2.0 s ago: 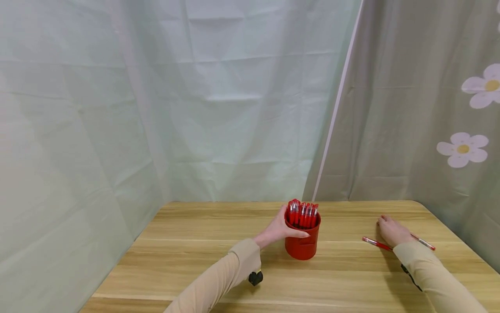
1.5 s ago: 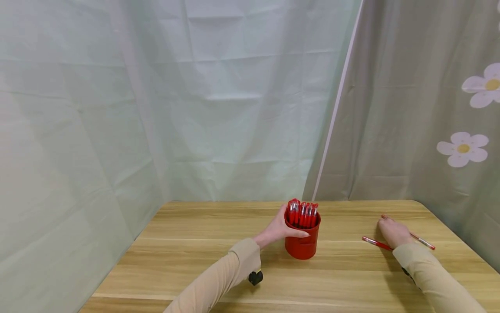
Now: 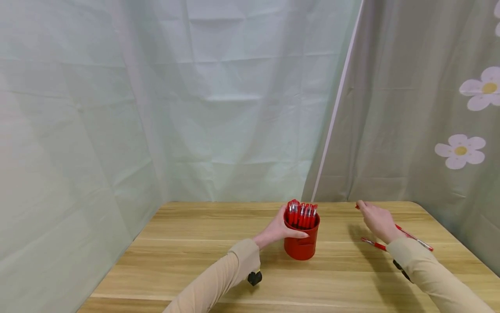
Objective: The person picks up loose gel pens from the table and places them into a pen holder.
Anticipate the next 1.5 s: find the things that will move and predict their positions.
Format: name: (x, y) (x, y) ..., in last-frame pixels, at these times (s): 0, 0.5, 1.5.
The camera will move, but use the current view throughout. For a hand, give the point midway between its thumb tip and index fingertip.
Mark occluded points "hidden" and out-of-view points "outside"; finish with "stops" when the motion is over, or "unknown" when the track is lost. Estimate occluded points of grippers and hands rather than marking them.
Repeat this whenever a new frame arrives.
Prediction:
red gel pen: (359, 207) (350, 201) hidden
right hand: (356, 211) (348, 205) unknown

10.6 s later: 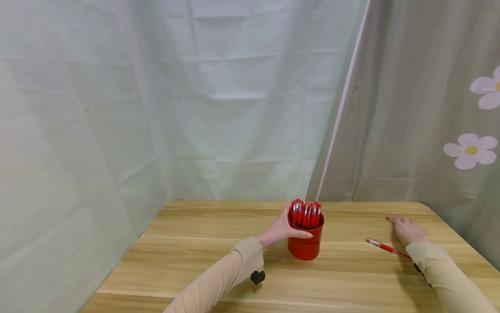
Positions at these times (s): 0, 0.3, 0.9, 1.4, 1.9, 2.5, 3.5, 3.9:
red gel pen: hidden hidden (389, 221) (386, 213) (376, 205) (362, 196) (344, 185) (335, 189)

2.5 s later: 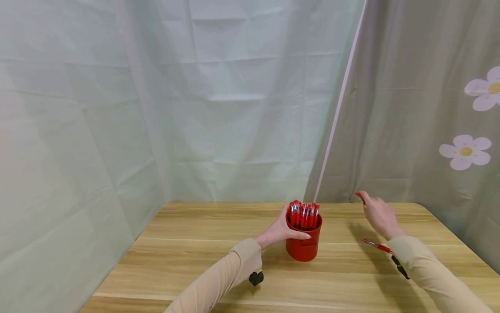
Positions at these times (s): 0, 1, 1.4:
red gel pen: (360, 197) (342, 186) (333, 189)
right hand: (354, 200) (332, 186) (321, 182)

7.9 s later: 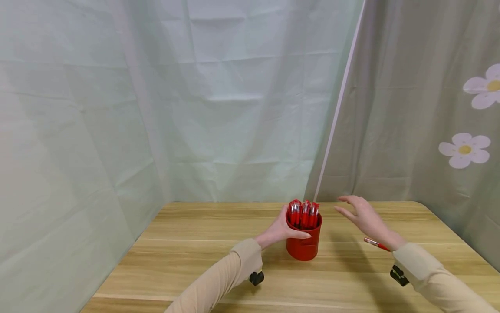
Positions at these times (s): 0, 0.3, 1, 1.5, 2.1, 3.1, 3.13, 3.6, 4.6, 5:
red gel pen: (385, 248) (385, 248) (385, 248) (385, 248) (370, 241) (369, 234) (369, 234) (366, 229) (356, 211) (352, 202)

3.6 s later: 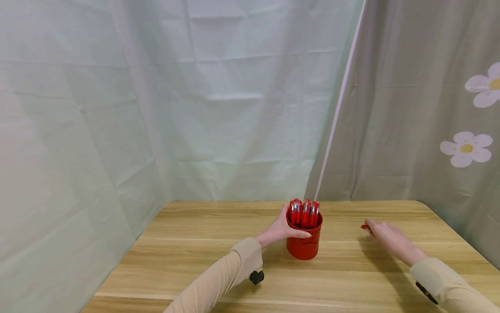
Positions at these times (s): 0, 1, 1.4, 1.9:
red gel pen: (366, 228) (355, 210) (351, 201) (351, 203)
right hand: (363, 234) (346, 213) (341, 202) (336, 195)

